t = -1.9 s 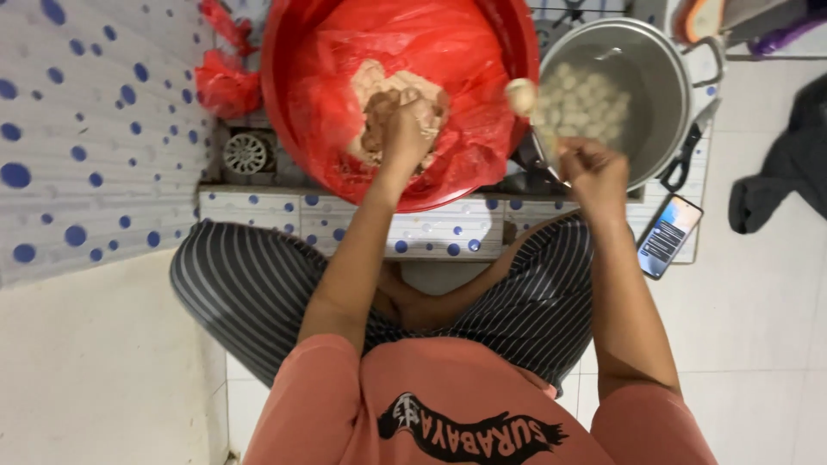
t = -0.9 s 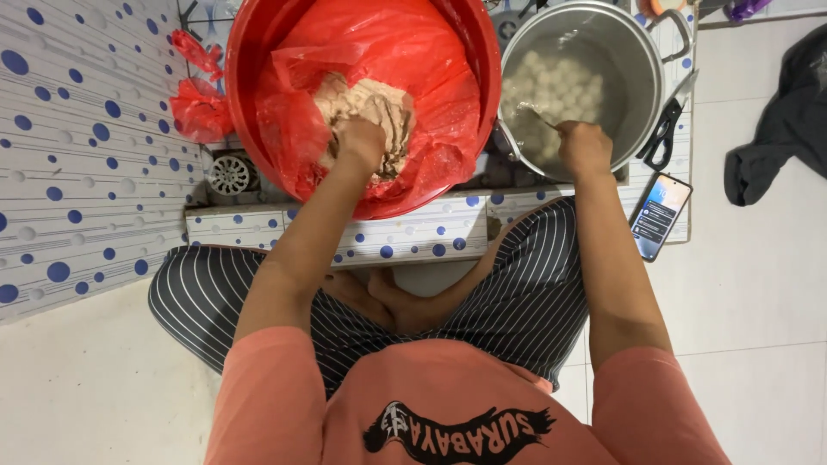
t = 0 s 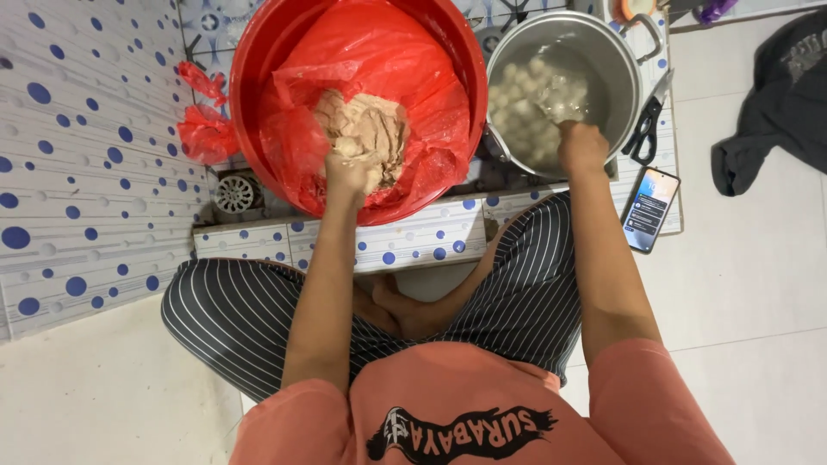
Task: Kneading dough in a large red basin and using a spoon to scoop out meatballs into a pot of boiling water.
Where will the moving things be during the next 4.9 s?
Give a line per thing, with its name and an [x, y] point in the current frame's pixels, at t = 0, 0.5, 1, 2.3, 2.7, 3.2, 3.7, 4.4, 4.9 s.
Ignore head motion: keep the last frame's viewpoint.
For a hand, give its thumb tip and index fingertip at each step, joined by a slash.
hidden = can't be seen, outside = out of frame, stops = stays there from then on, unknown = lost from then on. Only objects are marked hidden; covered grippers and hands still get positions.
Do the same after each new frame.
gold metal spoon: [550, 114] [547, 147] [556, 141] [561, 136] [468, 128] [392, 152] [424, 181] [558, 96] [428, 208]
beige meatball dough: [363, 134] [368, 143] [375, 144] [366, 145] [355, 150] [354, 149] [367, 140] [370, 141] [366, 149]
small dough ball: hidden hidden hidden [373, 151] [375, 152] [377, 154] [404, 168] hidden hidden
left hand: [379, 152]/[362, 144] [382, 136]/[371, 130] [386, 147]/[378, 147] [413, 151]/[395, 139] [416, 158]/[397, 139] [411, 159]/[401, 153] [406, 170]/[400, 159] [395, 160]/[386, 164] [412, 159]/[394, 147]
right hand: [570, 137]/[562, 129] [568, 180]/[566, 172] [575, 174]/[571, 163] [578, 168]/[573, 156] [506, 170]/[496, 151] [443, 189]/[426, 178] [459, 202]/[451, 193] [572, 121]/[568, 115] [455, 217]/[445, 211]

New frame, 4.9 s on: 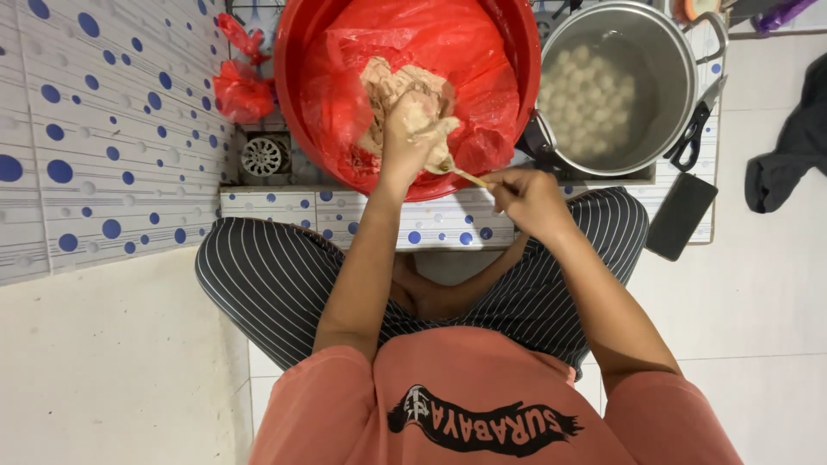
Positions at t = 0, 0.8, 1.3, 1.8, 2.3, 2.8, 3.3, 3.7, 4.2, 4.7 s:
gold metal spoon: [463, 174] [569, 119] [630, 99] [631, 99] [629, 98] [630, 98] [615, 75] [472, 97] [439, 126] [584, 113]
small dough ball: hidden hidden hidden [411, 104] [411, 111] [413, 112] [415, 112] [417, 113] [420, 117] [570, 94]
left hand: [452, 121]/[436, 107] [419, 112]/[400, 98] [423, 92]/[417, 100] [449, 115]/[417, 84] [442, 116]/[432, 113] [445, 116]/[432, 96] [421, 97]/[435, 93] [454, 120]/[440, 105] [440, 126]/[436, 122] [422, 136]/[415, 121]
right hand: [489, 186]/[479, 180] [591, 151]/[587, 144] [626, 137]/[627, 126] [627, 142]/[620, 128] [626, 138]/[620, 123] [627, 136]/[623, 123] [620, 124]/[618, 104] [511, 138]/[495, 120] [468, 156]/[455, 150] [598, 139]/[595, 134]

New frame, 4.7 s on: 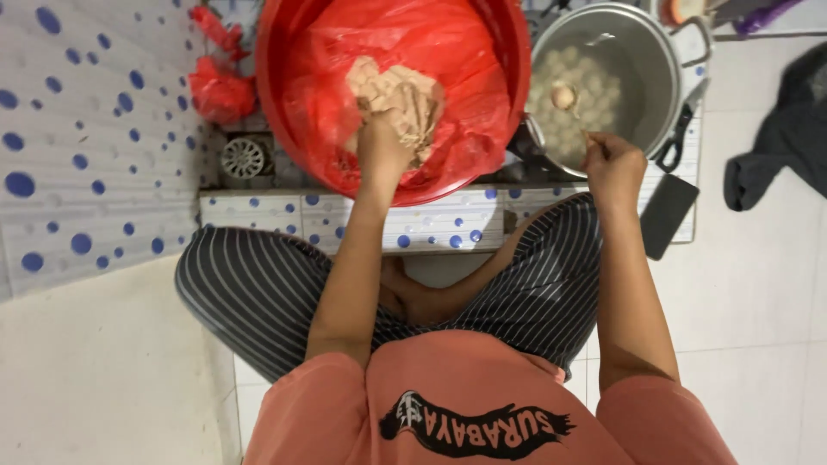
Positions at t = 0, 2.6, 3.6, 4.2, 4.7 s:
gold metal spoon: [575, 116] [447, 158] [546, 17] [446, 130] [441, 151]
left hand: [412, 139]/[405, 123] [411, 104]/[410, 98] [405, 95]/[411, 104] [394, 98]/[386, 89] [430, 122]/[431, 122]
right hand: [590, 143]/[587, 138] [281, 444]/[236, 402] [547, 83]/[538, 81] [469, 167]/[459, 161] [467, 167]/[458, 157]

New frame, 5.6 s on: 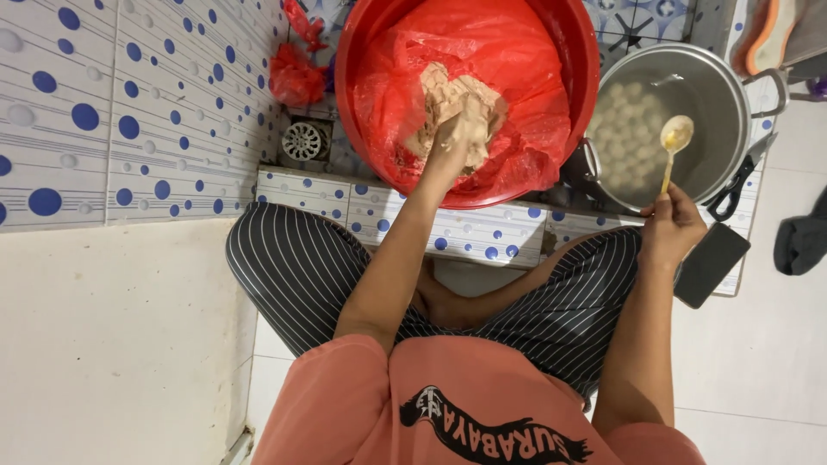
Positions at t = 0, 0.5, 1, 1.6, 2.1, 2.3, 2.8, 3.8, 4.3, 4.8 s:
gold metal spoon: [671, 155] [671, 155] [621, 108] [533, 116] [501, 126] [494, 146] [623, 139] [652, 129] stops
small dough ball: hidden [473, 129] [472, 130] [471, 129] [470, 128] [471, 131] [612, 119] hidden hidden hidden
left hand: [476, 110]/[487, 133] [505, 140]/[492, 135] [505, 141]/[494, 119] [501, 146]/[489, 119] [504, 145]/[493, 126] [493, 147]/[490, 134] [470, 148]/[462, 138] [450, 127]/[457, 114] [451, 162]/[466, 138] [453, 158]/[454, 155]
right hand: [663, 195]/[664, 177] [659, 192]/[660, 176] [619, 160]/[620, 151] [561, 162]/[551, 145] [535, 173]/[523, 155] [521, 182]/[508, 171] [636, 174]/[630, 164] [660, 162]/[651, 149] [657, 152]/[655, 142] [655, 156]/[651, 145]

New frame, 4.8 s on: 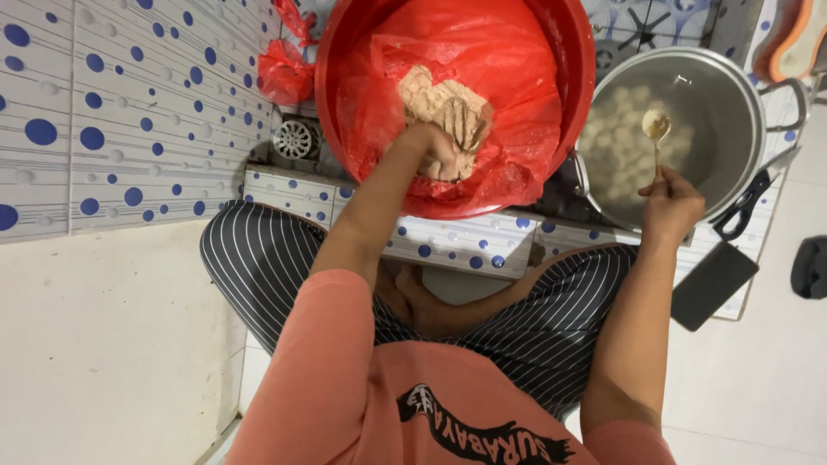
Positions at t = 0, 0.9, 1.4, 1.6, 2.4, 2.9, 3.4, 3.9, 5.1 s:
gold metal spoon: [656, 143] [715, 188] [739, 195] [693, 183] [682, 179] [681, 178] [659, 152] [574, 139] [497, 164]
beige meatball dough: [445, 118] [448, 151] [450, 144] [449, 144] [437, 150] [436, 144] [435, 145] [430, 143] [442, 136]
small dough ball: hidden hidden [428, 133] [455, 139] [440, 137] [451, 135] [451, 129] [451, 123] [481, 144]
left hand: [440, 175]/[441, 171] [439, 113]/[419, 132] [469, 144]/[451, 137] [485, 160]/[471, 142] [481, 149]/[466, 152] [478, 155]/[470, 135] [479, 140]/[474, 135] [481, 137]/[478, 129] [459, 145]/[465, 135]
right hand: [662, 179]/[658, 167] [694, 226]/[704, 208] [710, 233]/[719, 220] [685, 225]/[691, 212] [676, 222]/[679, 205] [675, 217]/[678, 203] [659, 203]/[664, 184] [590, 192]/[591, 173] [527, 195]/[519, 186]

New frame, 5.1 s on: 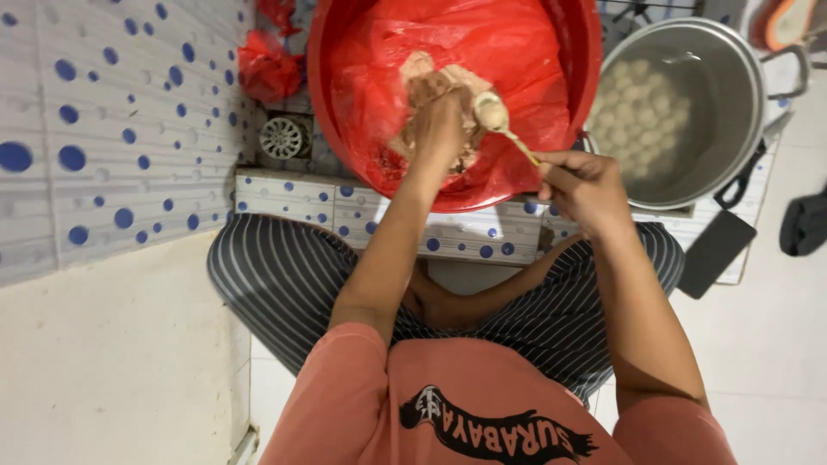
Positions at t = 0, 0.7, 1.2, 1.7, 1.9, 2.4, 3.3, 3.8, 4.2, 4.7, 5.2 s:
gold metal spoon: [509, 133] [663, 122] [659, 138] [675, 144] [678, 141] [680, 139] [677, 139] [676, 139] [676, 138] [641, 105] [500, 101]
small dough ball: hidden hidden hidden hidden hidden [447, 88] [447, 91] [448, 93] [451, 94] [456, 97] [461, 100]
left hand: [460, 118]/[465, 107] [441, 141]/[446, 137] [440, 131]/[453, 108] [440, 85]/[440, 70] [448, 97]/[442, 69] [475, 99]/[473, 85] [466, 82]/[452, 109] [488, 108]/[474, 108] [488, 112]/[476, 79] [476, 85]/[475, 105] [495, 111]/[483, 101]
right hand: [543, 163]/[532, 154] [674, 149]/[666, 140] [671, 166]/[666, 159] [669, 181]/[673, 165] [672, 183]/[674, 164] [673, 181]/[676, 163] [670, 179]/[670, 162] [669, 179]/[669, 161] [669, 177]/[670, 161] [645, 157]/[647, 139] [552, 156]/[532, 131]

